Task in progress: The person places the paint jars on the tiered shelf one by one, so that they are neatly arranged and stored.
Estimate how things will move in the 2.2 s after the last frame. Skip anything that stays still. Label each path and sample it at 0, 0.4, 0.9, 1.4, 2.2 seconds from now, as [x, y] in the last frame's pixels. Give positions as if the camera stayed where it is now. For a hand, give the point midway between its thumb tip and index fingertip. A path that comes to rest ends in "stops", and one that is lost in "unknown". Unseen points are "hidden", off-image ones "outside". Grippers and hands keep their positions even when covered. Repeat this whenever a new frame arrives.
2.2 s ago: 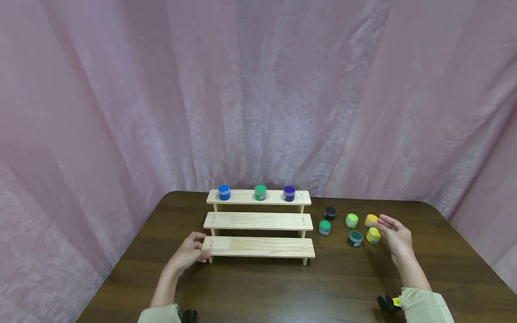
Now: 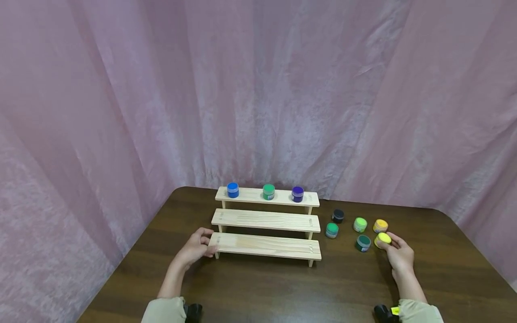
lemon-yellow paint jar: [383, 240] [382, 240] [383, 236] [380, 224] [359, 210]
right hand: [378, 236] [378, 235] [378, 230] [374, 219] [355, 203]

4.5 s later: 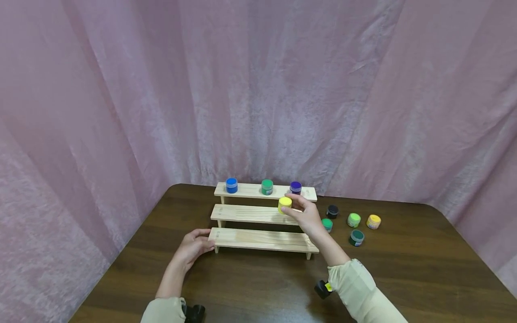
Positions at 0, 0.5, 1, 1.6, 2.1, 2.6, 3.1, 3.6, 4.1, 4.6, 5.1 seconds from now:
lemon-yellow paint jar: [284, 205] [273, 206] [263, 206] [249, 206] [245, 205] [237, 207] [232, 208] stops
right hand: [281, 200] [269, 202] [260, 202] [246, 202] [241, 201] [234, 203] [229, 204] [225, 205] [226, 205] [230, 203] [245, 203]

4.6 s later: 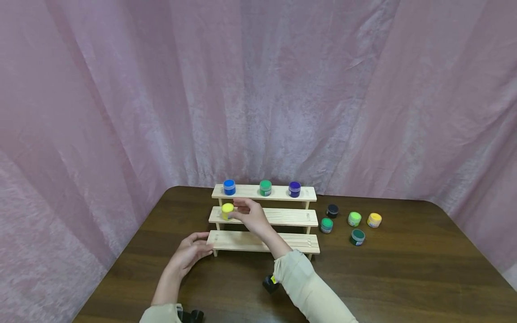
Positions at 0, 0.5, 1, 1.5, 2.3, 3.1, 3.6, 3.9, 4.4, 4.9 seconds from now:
right hand: [229, 205] [244, 204] [257, 205] [275, 208] [299, 212] [323, 208] [337, 207] [342, 209] [353, 211] [358, 213]

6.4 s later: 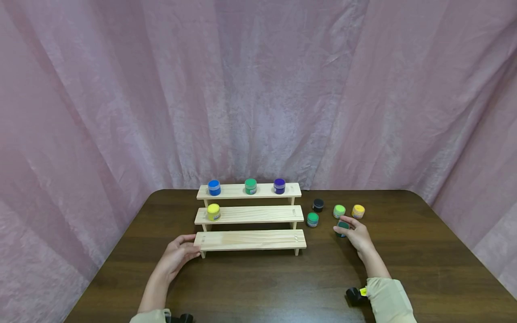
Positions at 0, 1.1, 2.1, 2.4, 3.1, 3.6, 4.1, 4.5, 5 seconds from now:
dark green paint jar: [343, 229] [342, 228] [340, 225] [339, 224] [335, 220] [330, 218] [325, 216] [315, 215] [310, 215]
right hand: [335, 221] [334, 222] [331, 218] [330, 217] [326, 213] [322, 211] [315, 210] [307, 208] [301, 208]

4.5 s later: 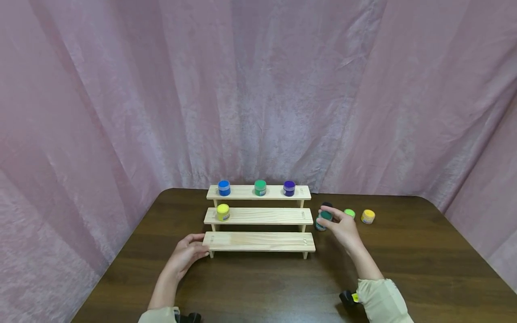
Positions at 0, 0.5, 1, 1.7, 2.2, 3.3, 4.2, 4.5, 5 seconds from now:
dark green paint jar: [326, 218] [320, 218] [313, 216] [298, 212] [285, 212] [263, 212] [258, 212] stops
right hand: [316, 211] [310, 210] [304, 210] [289, 206] [276, 206] [253, 207] stops

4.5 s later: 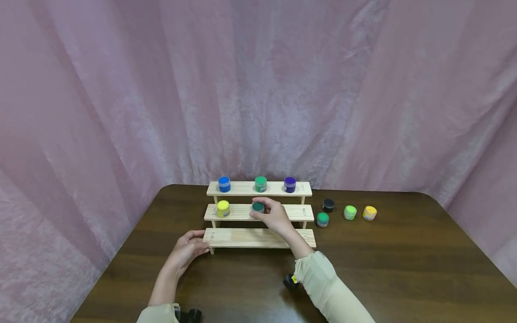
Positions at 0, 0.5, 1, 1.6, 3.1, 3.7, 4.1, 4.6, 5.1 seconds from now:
right hand: [249, 206] [250, 206] [256, 205] [269, 203] [300, 201] [311, 198] [317, 199] [324, 201] [326, 206]

